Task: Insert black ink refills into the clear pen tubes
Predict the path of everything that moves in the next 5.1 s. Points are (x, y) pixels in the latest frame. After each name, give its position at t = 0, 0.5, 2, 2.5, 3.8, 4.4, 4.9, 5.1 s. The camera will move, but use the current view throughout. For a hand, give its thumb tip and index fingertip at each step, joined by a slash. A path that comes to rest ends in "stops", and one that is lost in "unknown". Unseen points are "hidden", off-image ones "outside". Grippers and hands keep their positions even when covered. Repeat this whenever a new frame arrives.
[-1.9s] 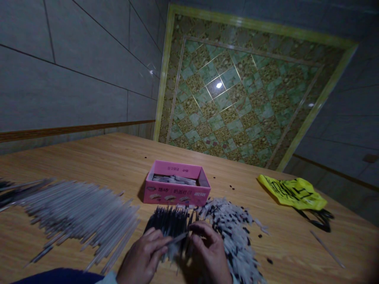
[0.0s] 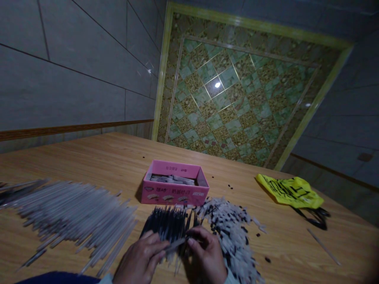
clear pen tube: (170, 247) (169, 248) (170, 252) (169, 251) (154, 229) stops
left hand: (165, 251)/(171, 251) (164, 253)/(171, 253) (164, 255)/(168, 259) (163, 253)/(168, 258) (159, 231)/(159, 231) stops
right hand: (189, 241)/(187, 237) (188, 241)/(187, 242) (187, 241)/(189, 259) (187, 242)/(187, 251) (204, 256)/(207, 254) (201, 239)/(201, 240) (196, 248)/(190, 251) (195, 254)/(187, 255)

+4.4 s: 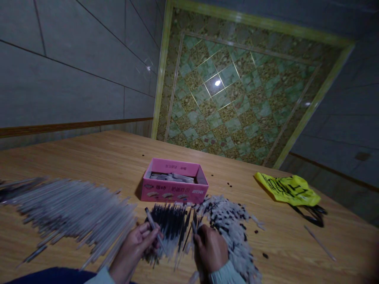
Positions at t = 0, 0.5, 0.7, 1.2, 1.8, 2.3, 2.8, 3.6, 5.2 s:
clear pen tube: (154, 227) (153, 228) (153, 228) (151, 231) (153, 232) (154, 234) (154, 236) (154, 236) hidden
translucent pen cap: hidden hidden hidden (173, 248) (181, 240) (179, 241) (179, 246) (175, 246) hidden
left hand: (160, 229)/(159, 230) (160, 227)/(159, 230) (159, 227)/(158, 231) (159, 226)/(154, 227) (160, 227)/(153, 230) (162, 231)/(154, 236) (161, 234)/(156, 235) (162, 235)/(159, 235) (145, 222)/(145, 215)
right hand: (201, 236)/(201, 236) (195, 244)/(189, 248) (195, 250)/(187, 251) (178, 247)/(178, 249) (181, 242)/(184, 238) (178, 240)/(177, 242) (179, 247)/(175, 246) (177, 243)/(176, 254) (206, 232)/(201, 231)

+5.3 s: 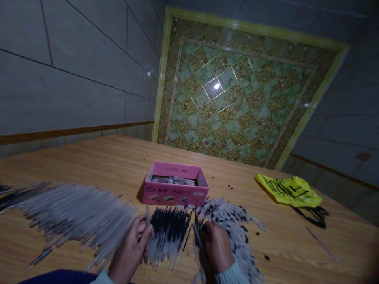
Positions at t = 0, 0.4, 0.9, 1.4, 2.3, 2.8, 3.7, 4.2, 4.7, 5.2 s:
clear pen tube: (148, 224) (156, 225) (162, 214) (161, 214) (160, 215) (159, 214) (161, 215) (171, 219) (172, 222) (175, 227)
black ink refill: hidden hidden hidden hidden hidden (188, 242) (203, 223) (212, 219) (203, 222) (195, 226)
left hand: (152, 225)/(151, 218) (160, 219)/(156, 218) (163, 211)/(161, 211) (164, 212)/(161, 211) (161, 215)/(160, 212) (158, 212)/(158, 211) (164, 214)/(164, 210) (169, 222)/(178, 214) (171, 225)/(180, 219) (174, 230)/(183, 225)
right hand: (210, 235)/(204, 235) (201, 234)/(197, 234) (187, 244)/(186, 248) (180, 257)/(178, 255) (172, 265)/(174, 259) (192, 253)/(184, 246) (212, 225)/(211, 223) (221, 219)/(220, 217) (213, 221)/(211, 221) (194, 228)/(192, 227)

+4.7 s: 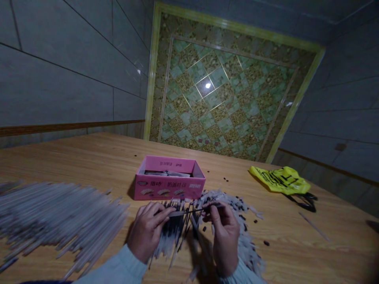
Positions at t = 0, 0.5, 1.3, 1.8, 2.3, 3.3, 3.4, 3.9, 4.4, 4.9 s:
clear pen tube: (168, 215) (171, 219) (168, 216) (168, 219) (168, 219) (170, 223) stops
black ink refill: (201, 209) (193, 215) hidden hidden hidden hidden hidden hidden hidden hidden
left hand: (166, 218)/(177, 210) (170, 222)/(180, 215) (166, 219)/(174, 214) (167, 220)/(175, 216) (167, 221)/(176, 217) (168, 225)/(178, 223) stops
right hand: (213, 207)/(211, 208) (193, 216)/(190, 216) (203, 223)/(202, 220) (204, 226)/(202, 215) (208, 230)/(206, 229) (191, 229)/(191, 225) (191, 229)/(191, 224) (195, 222)/(191, 220) (190, 228)/(192, 225) (190, 230)/(190, 226)

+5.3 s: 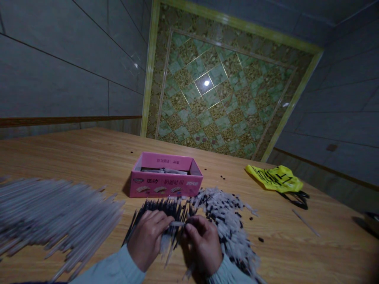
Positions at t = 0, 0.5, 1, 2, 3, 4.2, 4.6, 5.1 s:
clear pen tube: (168, 223) (169, 226) (169, 227) (169, 226) (167, 223) (167, 223) (150, 208) (159, 216)
left hand: (160, 228)/(176, 222) (161, 232)/(177, 226) (162, 231)/(177, 227) (163, 231)/(177, 228) (164, 225)/(176, 223) (165, 225)/(176, 223) (155, 202)/(151, 201) (165, 212)/(156, 212)
right hand: (187, 225)/(187, 226) (188, 223)/(192, 238) (189, 224)/(192, 241) (189, 224)/(191, 239) (204, 220)/(200, 217) unknown

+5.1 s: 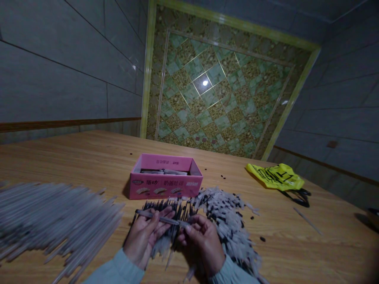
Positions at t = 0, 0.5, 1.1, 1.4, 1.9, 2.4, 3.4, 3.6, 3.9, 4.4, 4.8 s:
clear pen tube: (159, 218) (161, 221) (162, 222) (179, 192) (176, 172) hidden hidden hidden hidden hidden hidden
translucent pen cap: (185, 225) (184, 227) (186, 229) (195, 197) hidden hidden hidden hidden hidden hidden hidden
clear pen tube: hidden hidden hidden hidden hidden hidden (146, 200) (147, 199) (145, 208) (149, 209) (149, 209)
left hand: (164, 213)/(156, 214) (169, 215)/(160, 216) (169, 219)/(166, 221) (158, 208)/(160, 203) (120, 210)/(123, 201) (126, 208)/(135, 201) (153, 209)/(155, 196) (154, 208)/(154, 194) (157, 209)/(157, 206) (149, 204)/(148, 203) (147, 204)/(148, 204)
right hand: (187, 226)/(190, 223) (185, 228)/(185, 225) (185, 227)/(188, 232) (194, 198)/(195, 196) (189, 173)/(189, 167) (188, 234)/(181, 233) (178, 248)/(178, 253) (176, 247)/(179, 252) (176, 247)/(177, 249) (176, 250)/(174, 252) (177, 254)/(175, 254)

